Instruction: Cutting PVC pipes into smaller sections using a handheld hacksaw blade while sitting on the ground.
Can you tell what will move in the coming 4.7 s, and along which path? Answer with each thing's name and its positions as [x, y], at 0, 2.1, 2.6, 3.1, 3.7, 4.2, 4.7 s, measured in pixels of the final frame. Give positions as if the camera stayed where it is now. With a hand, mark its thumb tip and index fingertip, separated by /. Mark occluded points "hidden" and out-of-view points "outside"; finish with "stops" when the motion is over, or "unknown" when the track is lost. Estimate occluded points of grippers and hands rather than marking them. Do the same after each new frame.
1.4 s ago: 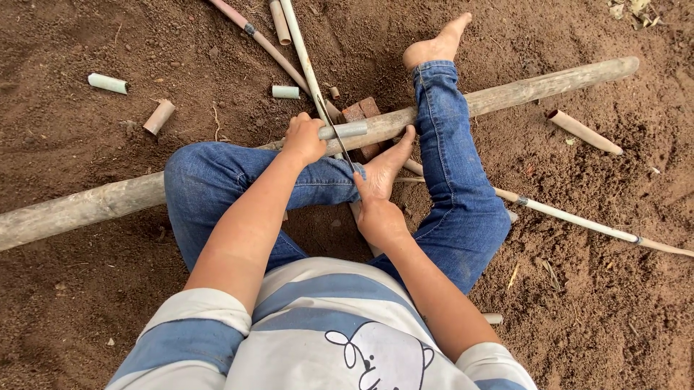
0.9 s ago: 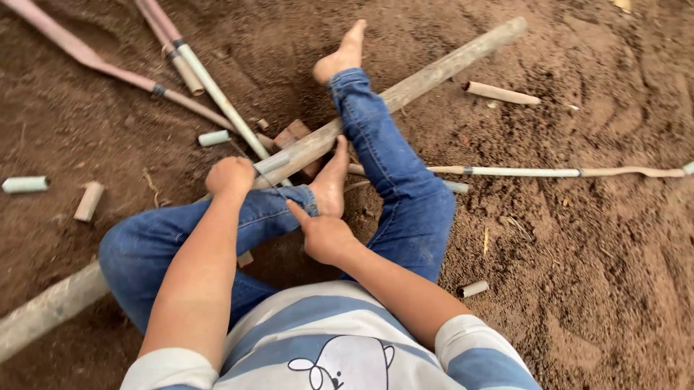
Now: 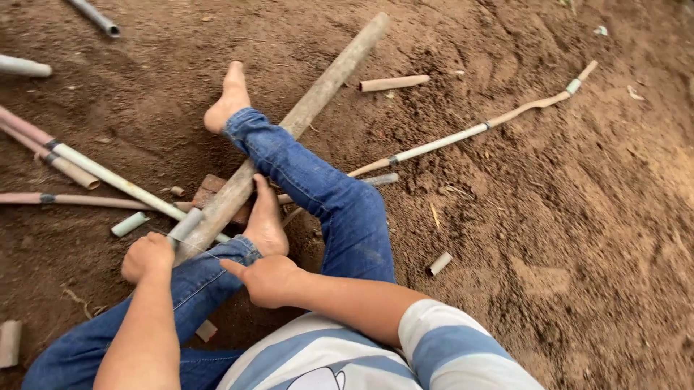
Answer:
hacksaw blade with black handle: [201, 250] [203, 241] [197, 247] [200, 250] [208, 250] [227, 255] [219, 256]
short gray PVC pipe: [177, 235] [204, 234] [206, 232] [205, 234] [204, 232] [208, 231] [184, 241]
left hand: [148, 233]/[155, 251] [175, 231]/[186, 241] [175, 231]/[187, 243] [178, 235]/[188, 245] [177, 230]/[190, 240] [185, 231]/[190, 234] [169, 238]/[172, 246]
right hand: [258, 283]/[225, 260] [258, 223]/[235, 223] [246, 266]/[226, 247] [253, 270]/[228, 250] [261, 273]/[241, 254] [277, 292]/[256, 262] [271, 292]/[245, 266]

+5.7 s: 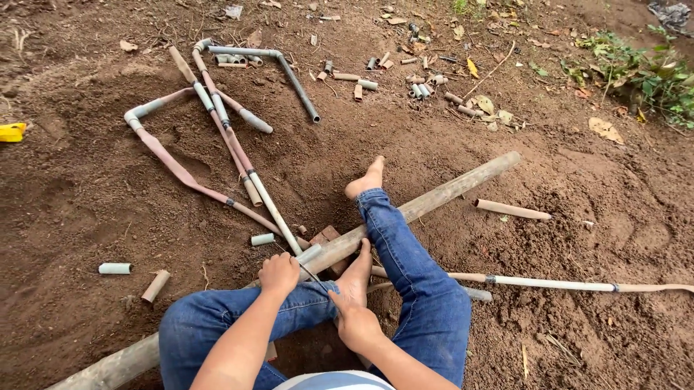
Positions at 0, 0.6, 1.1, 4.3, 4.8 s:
right hand: [342, 318]/[333, 294] [342, 321]/[332, 297] [341, 312]/[324, 287] [364, 271]/[319, 275] [339, 315]/[321, 289]

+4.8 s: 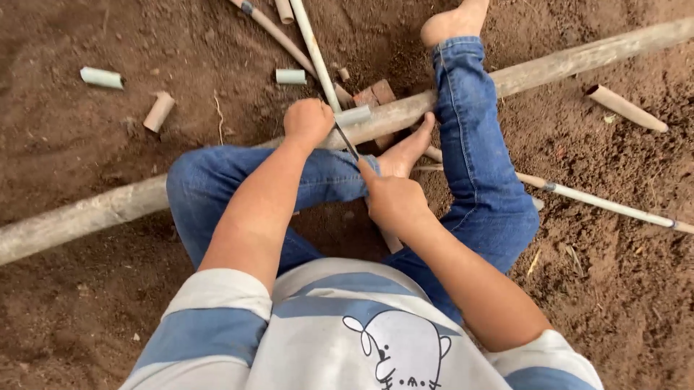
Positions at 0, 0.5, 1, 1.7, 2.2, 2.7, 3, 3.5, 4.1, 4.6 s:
hacksaw blade with black handle: [346, 140] [348, 112] [365, 145] [405, 146] [389, 135] [371, 164] [372, 175] [388, 170] [363, 175] [369, 173]
short gray PVC pipe: [338, 118] [326, 108] [330, 168] [313, 140] [329, 130] [313, 122] [318, 128] [321, 126] [308, 124] [305, 120]
left hand: [321, 102]/[320, 121] [312, 91]/[314, 114] [345, 136]/[348, 162] [311, 111]/[330, 126] [337, 145]/[339, 121] [313, 133]/[323, 111] [313, 137]/[328, 117] [317, 112]/[323, 116] [321, 109]/[304, 105] [301, 99]/[295, 105]
right hand: [376, 192]/[363, 158] [379, 177]/[380, 145] [391, 222]/[397, 197] [418, 220]/[417, 209] [408, 211]/[405, 204] [421, 233]/[414, 220] [432, 234]/[423, 215] [449, 220]/[442, 204] [414, 232]/[411, 215] [422, 223]/[421, 207]

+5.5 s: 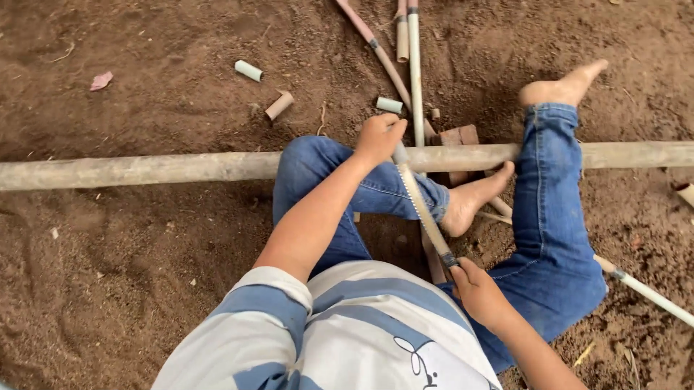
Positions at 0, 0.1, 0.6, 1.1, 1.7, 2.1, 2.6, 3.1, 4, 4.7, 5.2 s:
hacksaw blade with black handle: [421, 208] [417, 212] [415, 203] [416, 184] [385, 207] [407, 191] [403, 189] [396, 191] [427, 168] [427, 171] [426, 181]
short gray PVC pipe: [397, 149] [394, 149] [384, 136] [365, 141] [367, 136] [377, 141] [375, 137] [356, 129] [370, 120] [374, 120] [384, 126]
left hand: [402, 123]/[398, 136] [399, 122]/[397, 135] [387, 115]/[388, 123] [365, 114]/[360, 120] [367, 93]/[364, 110] [379, 113]/[384, 117] [374, 100]/[378, 113] [343, 94]/[346, 104] [367, 104]/[356, 101] [383, 111]/[382, 99] [386, 135]/[392, 122]
right hand: [456, 269]/[450, 277] [453, 271]/[449, 283] [447, 265]/[438, 273] [469, 240]/[467, 228] [414, 260]/[412, 256] [440, 254]/[441, 235] [426, 242]/[422, 237] [430, 246]/[421, 253] [450, 250]/[441, 248] [450, 252]/[440, 251] [466, 261]/[465, 240]

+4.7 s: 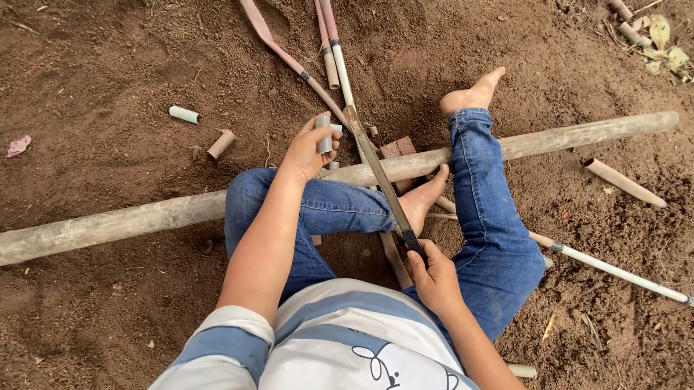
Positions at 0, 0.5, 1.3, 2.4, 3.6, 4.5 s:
hacksaw blade with black handle: [380, 175] [380, 185] [399, 203] [531, 262] [507, 260] [505, 256]
short gray PVC pipe: [323, 134] [335, 140] [360, 181] hidden [336, 167] [336, 167]
left hand: [330, 125]/[328, 114] [338, 147]/[342, 135] [361, 182]/[357, 176] [241, 104]/[232, 103] [277, 117]/[273, 112] [298, 122]/[296, 118]
right hand: [413, 250]/[404, 250] [429, 255]/[425, 236] [441, 240]/[438, 230] [488, 308]/[487, 306] [476, 303]/[472, 300] [479, 301]/[473, 296]

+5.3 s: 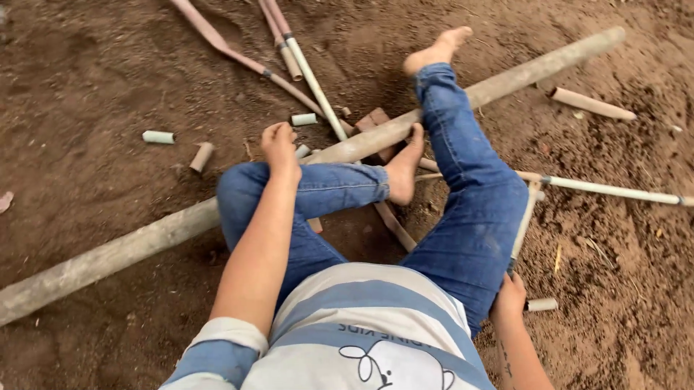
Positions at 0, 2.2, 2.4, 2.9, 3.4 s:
hacksaw blade with black handle: [525, 222] hidden [614, 209] outside outside
left hand: [285, 127]/[286, 123] [206, 185]/[202, 185] [206, 203]/[200, 201] [247, 205]/[218, 198] [287, 201]/[279, 190]
right hand: [504, 273]/[498, 269] [635, 223]/[622, 224] [604, 210]/[611, 196] [588, 208]/[596, 196] [599, 203]/[603, 201]

